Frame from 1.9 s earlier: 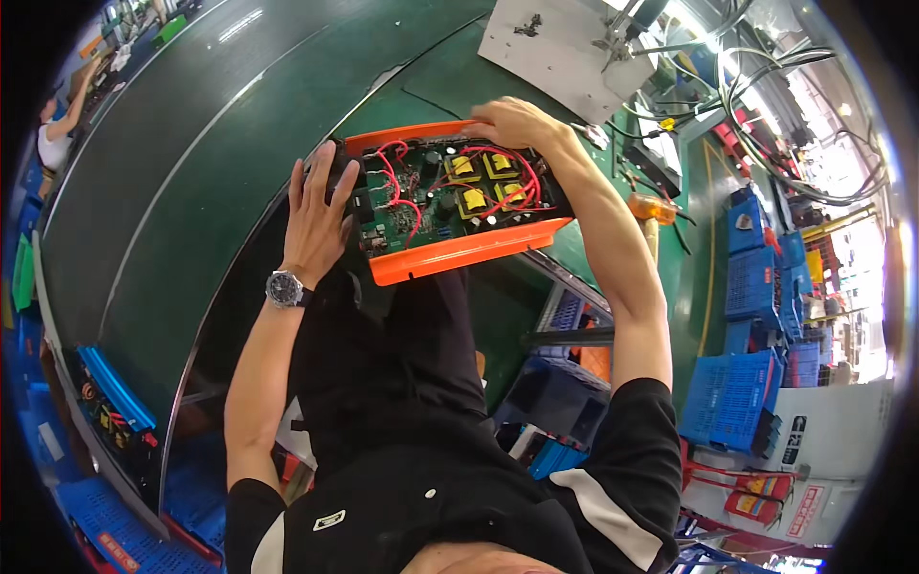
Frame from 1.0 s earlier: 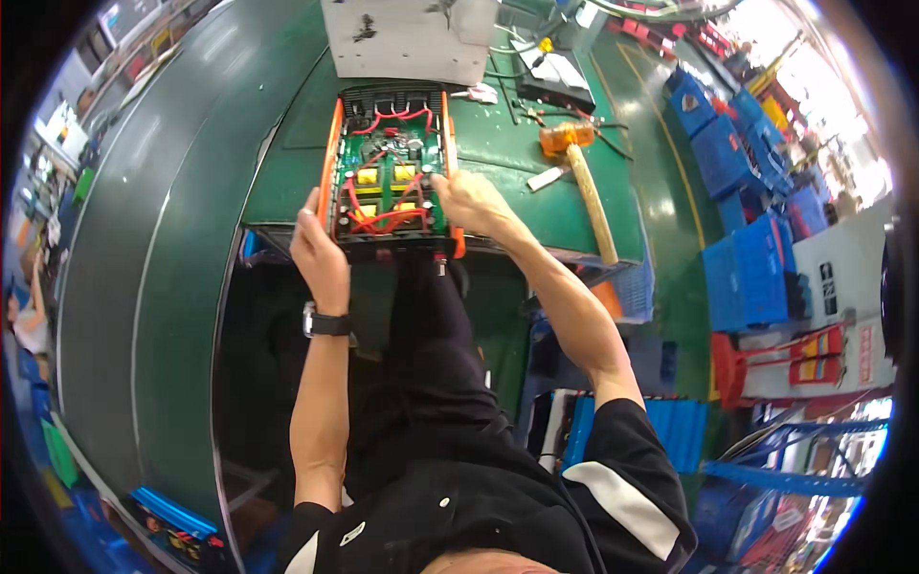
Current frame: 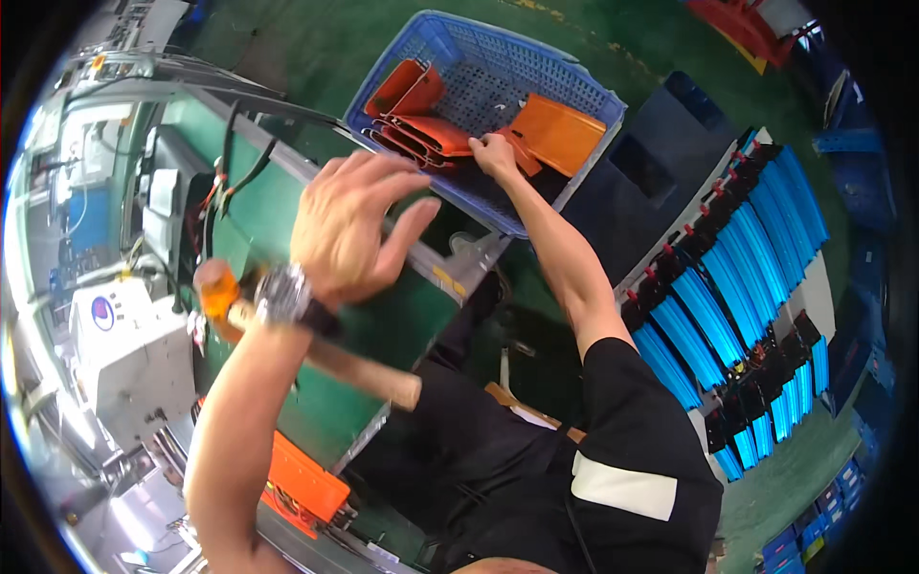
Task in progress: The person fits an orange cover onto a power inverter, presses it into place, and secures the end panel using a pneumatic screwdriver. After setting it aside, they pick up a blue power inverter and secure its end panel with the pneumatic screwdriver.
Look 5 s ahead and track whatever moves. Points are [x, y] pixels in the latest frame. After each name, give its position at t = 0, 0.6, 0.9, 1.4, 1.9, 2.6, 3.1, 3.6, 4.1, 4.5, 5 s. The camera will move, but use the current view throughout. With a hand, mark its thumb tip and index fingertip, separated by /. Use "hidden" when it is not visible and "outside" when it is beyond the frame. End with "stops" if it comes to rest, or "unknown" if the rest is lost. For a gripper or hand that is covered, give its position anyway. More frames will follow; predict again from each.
orange metal cover: [442, 138] [408, 111] [391, 113] [326, 65] hidden outside outside outside [192, 535] [186, 485] [195, 466]
left hand: [419, 212]/[419, 180] [420, 229]/[425, 193] [425, 218]/[427, 196] [443, 178]/[434, 124] outside/[156, 566] [250, 554]/[230, 535] [252, 520]/[245, 498] [252, 526]/[249, 508] [209, 441]/[210, 442] [222, 423]/[219, 426] [224, 418]/[222, 421]
right hand: [468, 136]/[475, 150] [436, 138]/[438, 138] [430, 139]/[433, 139] outside unknown

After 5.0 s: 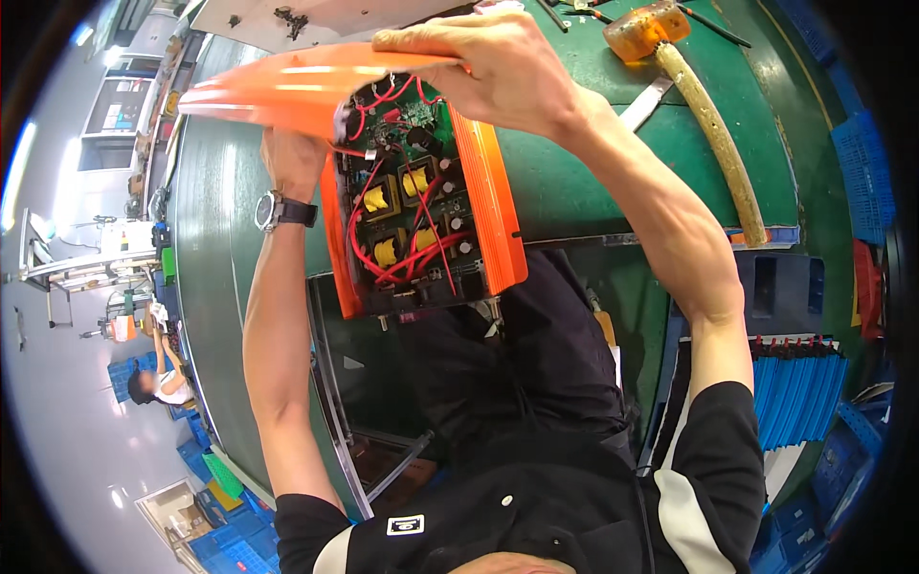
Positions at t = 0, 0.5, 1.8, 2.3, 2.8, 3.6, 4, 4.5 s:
orange metal cover: [302, 86] [299, 107] [306, 104] [320, 96] [317, 97] [311, 94] [305, 93] [302, 91]
right hand: [433, 61]/[385, 30] [445, 68]/[388, 44] [432, 84]/[381, 52] [435, 74]/[381, 45] [440, 69]/[389, 44] [418, 70]/[371, 53] [429, 61]/[385, 44] [425, 69]/[381, 52]

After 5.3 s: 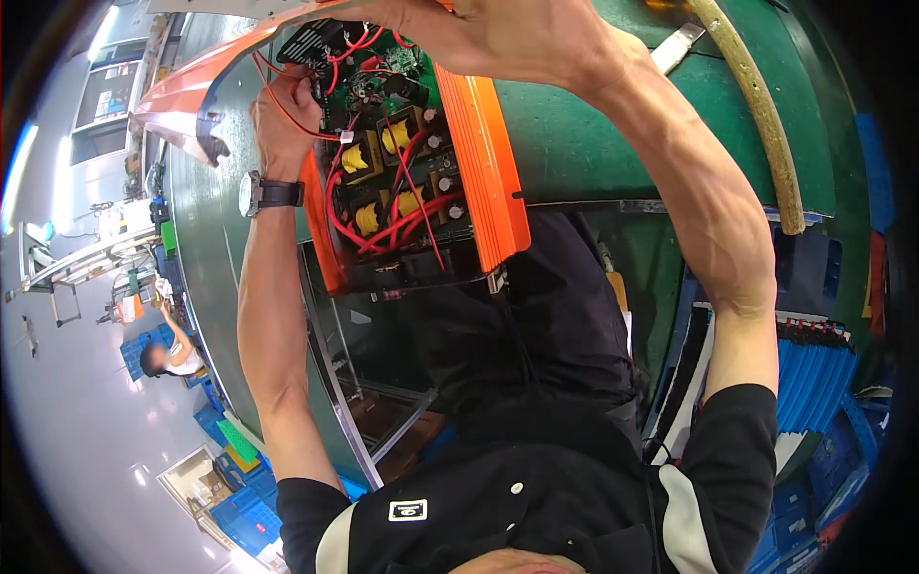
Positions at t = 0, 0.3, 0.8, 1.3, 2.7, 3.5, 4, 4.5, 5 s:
orange metal cover: [230, 60] [231, 58] [220, 66] [204, 82] [268, 43] [254, 56] [241, 59] [232, 61] [229, 57]
left hand: [305, 80]/[310, 71] [300, 77]/[301, 72] [303, 68]/[298, 67] [309, 69]/[307, 71] [314, 125]/[332, 98] [289, 95]/[294, 84] [292, 64]/[292, 58] [318, 61]/[318, 55] [321, 59]/[320, 52]

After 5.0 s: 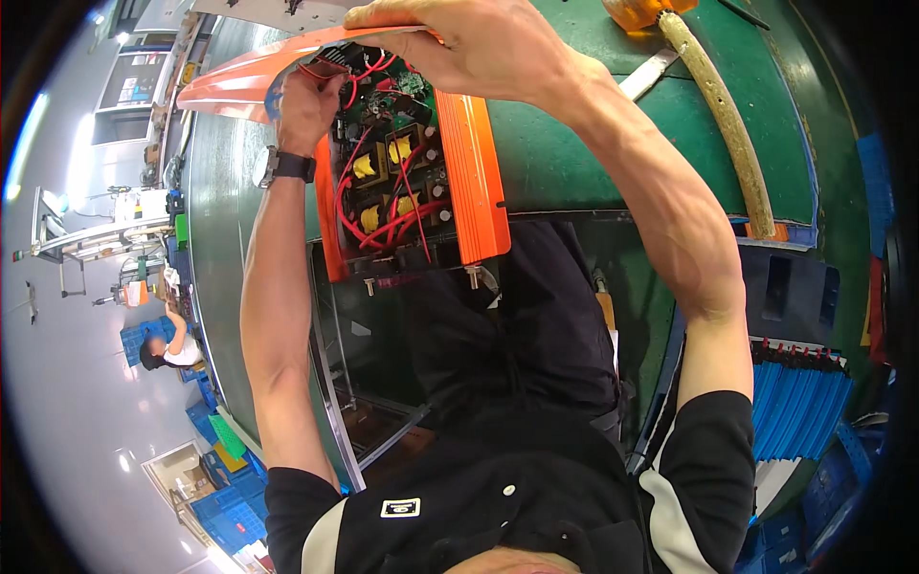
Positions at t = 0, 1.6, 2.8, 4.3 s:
orange metal cover: [273, 69] [251, 71] [259, 66] [267, 80]

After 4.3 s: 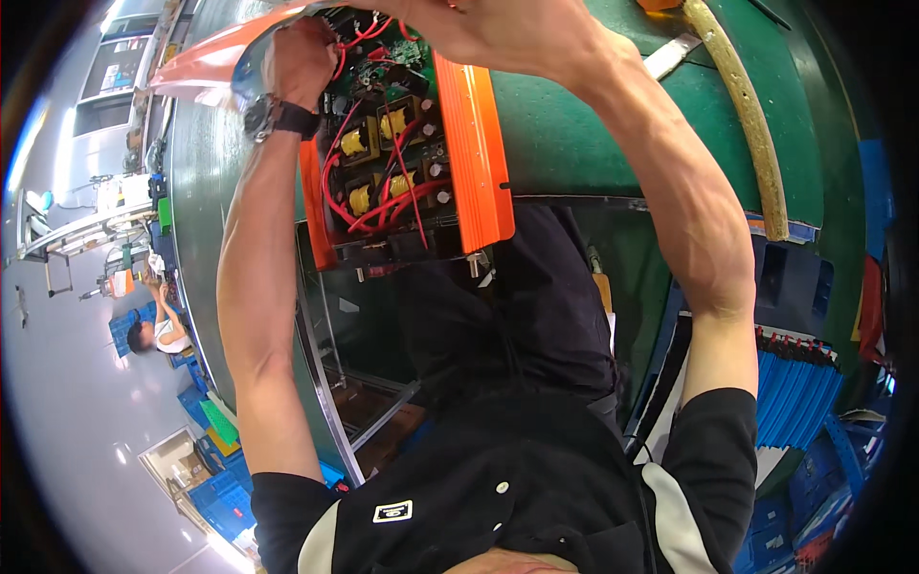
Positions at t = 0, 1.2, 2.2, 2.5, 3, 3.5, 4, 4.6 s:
orange metal cover: [237, 50] [369, 117] [378, 119] [378, 117] [365, 127] [379, 120] [388, 116] [397, 115]
left hand: [333, 39]/[321, 38] [305, 144]/[326, 111] [309, 149]/[325, 116] [309, 157]/[322, 117] [304, 163]/[315, 123] [221, 145]/[252, 111] [307, 113]/[318, 80] [308, 114]/[310, 82]
right hand: outside [441, 132]/[487, 85] [403, 119]/[485, 140] [416, 107]/[476, 86] [343, 75]/outside [373, 58]/[446, 11] [383, 47]/[449, 1] outside

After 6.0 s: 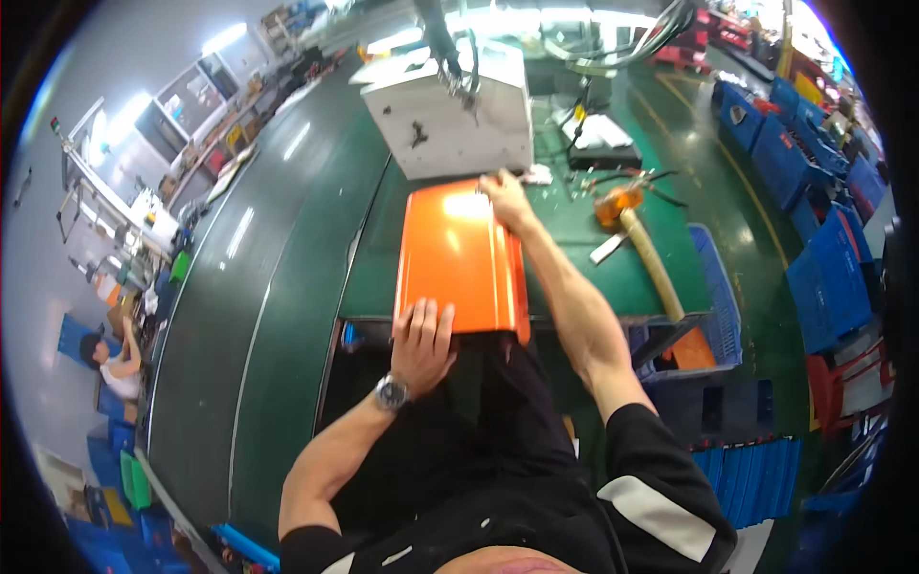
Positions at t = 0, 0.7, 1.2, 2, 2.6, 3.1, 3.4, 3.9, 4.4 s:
orange power inverter: [459, 265] [422, 263] [413, 222] [392, 235] [389, 230] [396, 223] [391, 221] [404, 223] [429, 239]
orange metal cover: [457, 258] hidden hidden hidden [380, 231] [387, 227] [381, 225] [427, 225] [496, 226]
pneumatic screwdriver: [437, 36] [442, 9] [508, 2] outside [235, 32] [228, 49] [228, 55] outside [512, 33]
left hand: [454, 349]/[445, 311] [374, 309]/[394, 197] [375, 272]/[395, 171] [420, 256]/[418, 170] [457, 230]/[452, 175] [471, 235]/[463, 164] [462, 221]/[455, 157] [468, 245]/[444, 172] [440, 283]/[427, 194]
right hand: [481, 181]/[485, 186] [397, 31]/outside [477, 3]/outside outside [133, 140]/[130, 65] [148, 137]/[148, 70] [149, 138]/[152, 83] outside [472, 110]/[444, 74]

